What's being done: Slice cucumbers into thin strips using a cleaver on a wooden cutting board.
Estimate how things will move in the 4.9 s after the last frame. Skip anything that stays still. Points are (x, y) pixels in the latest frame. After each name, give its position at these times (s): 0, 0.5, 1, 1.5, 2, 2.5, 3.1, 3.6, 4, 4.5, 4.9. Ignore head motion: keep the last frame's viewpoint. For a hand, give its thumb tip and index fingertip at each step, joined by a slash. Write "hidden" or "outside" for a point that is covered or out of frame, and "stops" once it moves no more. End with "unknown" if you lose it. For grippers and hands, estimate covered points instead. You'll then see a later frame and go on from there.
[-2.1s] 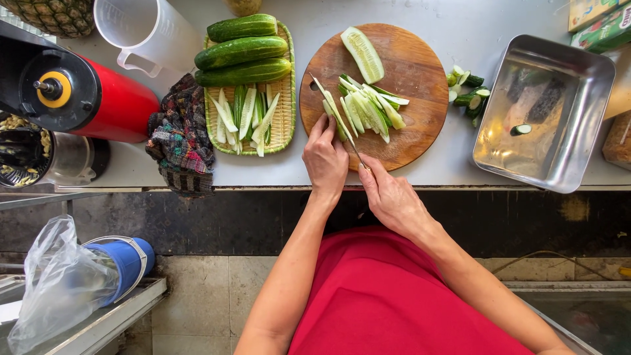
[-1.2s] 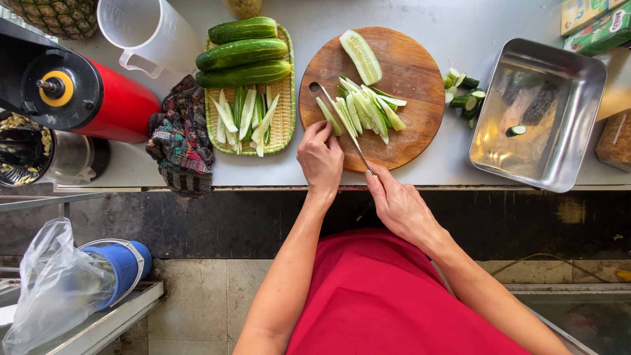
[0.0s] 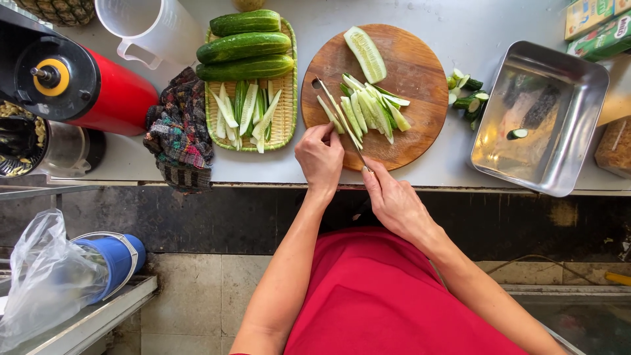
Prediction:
cleaver with wooden handle: (355, 146) (353, 144) (344, 133) (370, 134) (384, 147) (394, 156) (445, 143) (417, 156) (408, 164) (393, 167) (300, 157)
bunch of cucumber strips: (374, 107) (374, 107) (374, 107) (382, 112) (386, 109) (386, 108) (386, 108) (374, 101) (377, 110) (371, 100) (259, 92)
left hand: (333, 130)/(333, 122) (333, 131)/(333, 122) (331, 132)/(332, 124) (348, 136)/(346, 121) (374, 126)/(362, 110) (357, 119)/(360, 113) (431, 137)/(412, 86) (388, 105)/(366, 76) (400, 115)/(370, 80) (388, 120)/(375, 84) (280, 101)/(259, 70)
right hand: (367, 175)/(368, 157) (364, 173)/(366, 157) (359, 162)/(356, 148) (389, 173)/(391, 150) (397, 182)/(397, 160) (417, 195)/(414, 172) (453, 178)/(455, 158) (438, 191)/(431, 172) (426, 187)/(409, 175) (405, 183)/(388, 173) (315, 168)/(301, 160)

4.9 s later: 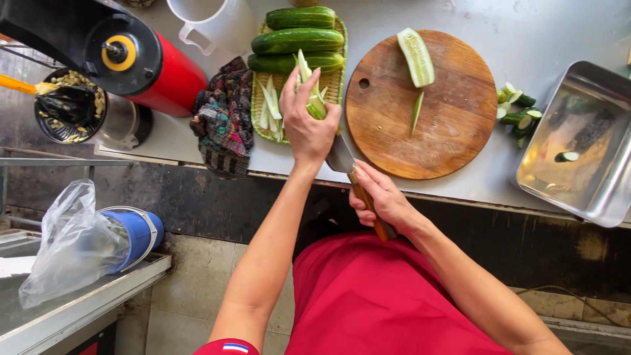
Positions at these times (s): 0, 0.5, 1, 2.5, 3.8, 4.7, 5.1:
cleaver with wooden handle: (342, 160) (360, 139) (361, 136) (434, 123) (405, 136) (442, 138) (450, 151)
cucumber half: (416, 57) (416, 57) (416, 57) (416, 57) (416, 57) (404, 67) (399, 106)
bunch of cucumber strips: (311, 91) (300, 87) (295, 91) (287, 101) stops
thin green cucumber strip: (417, 111) (417, 111) (417, 111) (404, 113) (272, 79) stops
left hand: (329, 102)/(315, 70) (328, 115)/(314, 77) (327, 129)/(317, 92) (412, 130)/(396, 116) (281, 143)/(276, 144) (401, 82)/(377, 54) (412, 123)/(399, 86)
right hand: (357, 172)/(342, 163) (376, 166)/(364, 153) (372, 165)/(368, 144) (437, 162)/(433, 141) (410, 169)/(408, 145) (442, 173)/(442, 150) (449, 183)/(448, 162)

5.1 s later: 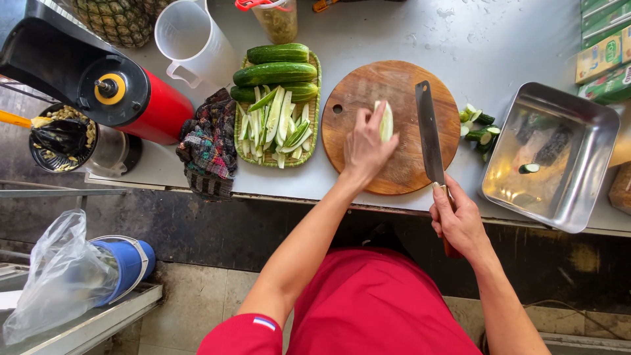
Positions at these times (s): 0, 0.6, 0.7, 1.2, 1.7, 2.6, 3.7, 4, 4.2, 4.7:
cleaver with wooden handle: (433, 160) (387, 154) (385, 156) (386, 164) (383, 154) (383, 155) (381, 157) (381, 165) (376, 154) (383, 165)
cucumber half: (384, 120) (373, 138) (373, 139) (373, 137) (372, 137) (374, 138) (370, 137) stops
left hand: (396, 136)/(382, 102) (372, 149)/(373, 130) (372, 150)/(373, 130) (371, 151)/(373, 131) (370, 149)/(371, 131) (370, 149)/(371, 131) (367, 150)/(366, 134) (365, 153)/(366, 136) (363, 153)/(364, 136) (363, 148)/(362, 135)
right hand: (434, 190)/(433, 171) (397, 184)/(398, 171) (396, 184)/(396, 171) (395, 193)/(396, 180) (394, 184)/(394, 172) (393, 184)/(393, 171) (393, 185)/(392, 171) (394, 192)/(392, 182) (388, 185)/(389, 174) (395, 192)/(396, 182)

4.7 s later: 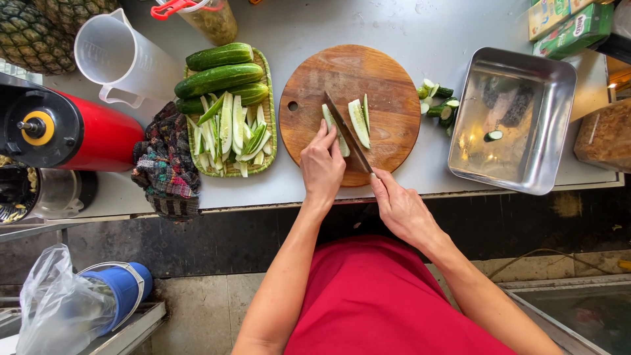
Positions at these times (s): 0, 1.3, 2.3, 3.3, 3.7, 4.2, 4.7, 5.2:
cleaver with wooden handle: (359, 154) (354, 144) (351, 146) (358, 152) (344, 146) (342, 141) (341, 144) (332, 132)
cucumber half: (335, 130) (336, 128) (334, 125) (330, 124) (328, 124) (329, 119) (328, 126) (323, 118)
right hand: (375, 181)/(376, 168) (368, 175)/(369, 162) (366, 176)/(366, 163) (372, 181)/(372, 167) (359, 177)/(359, 163) (359, 171)/(358, 156) (358, 177)/(358, 162) (349, 163)/(349, 148)

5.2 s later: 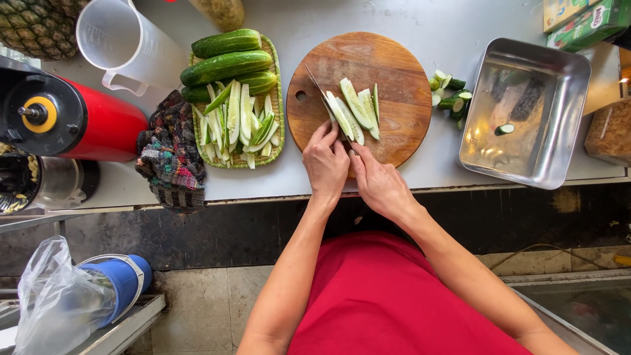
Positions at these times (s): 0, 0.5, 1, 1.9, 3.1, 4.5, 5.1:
cleaver with wooden handle: (339, 128) (346, 144) (352, 153) (383, 142) (319, 178) (394, 144) (394, 144)
woven green-rimmed tray of cucumbers: (238, 100) (238, 100) (238, 100) (238, 100) (238, 100) (238, 100) (247, 116)
small bundle of cucumber slices: (355, 110) (355, 110) (355, 110) (375, 106) (267, 105) (249, 124) hidden
left hand: (335, 138)/(335, 120) (331, 134)/(329, 127) (332, 136)/(331, 128) (374, 125)/(355, 109) (289, 115)/(282, 92) (189, 144)/(194, 132) (179, 131)/(196, 120)
right hand: (356, 160)/(356, 144) (362, 175)/(364, 159) (364, 180)/(363, 165) (395, 180)/(398, 155) (326, 187)/(313, 172) (289, 168)/(293, 151) (281, 166)/(287, 142)

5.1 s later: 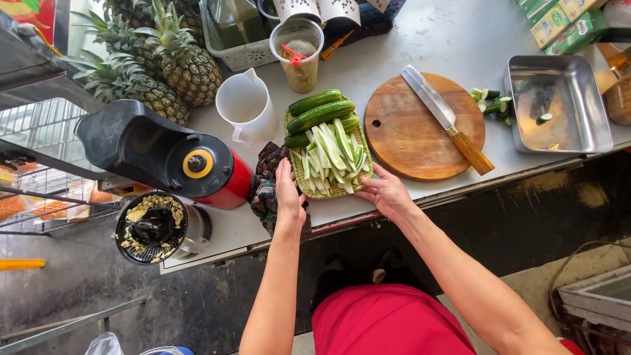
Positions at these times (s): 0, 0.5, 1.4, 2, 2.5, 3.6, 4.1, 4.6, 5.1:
woven green-rimmed tray of cucumbers: (326, 146) (406, 164) outside outside outside (626, 64) outside outside outside
left hand: (285, 162)/(287, 157) (348, 189)/(350, 173) outside outside outside outside outside outside outside
right hand: (365, 178)/(362, 160) (457, 221)/(451, 195) outside outside outside outside outside outside outside

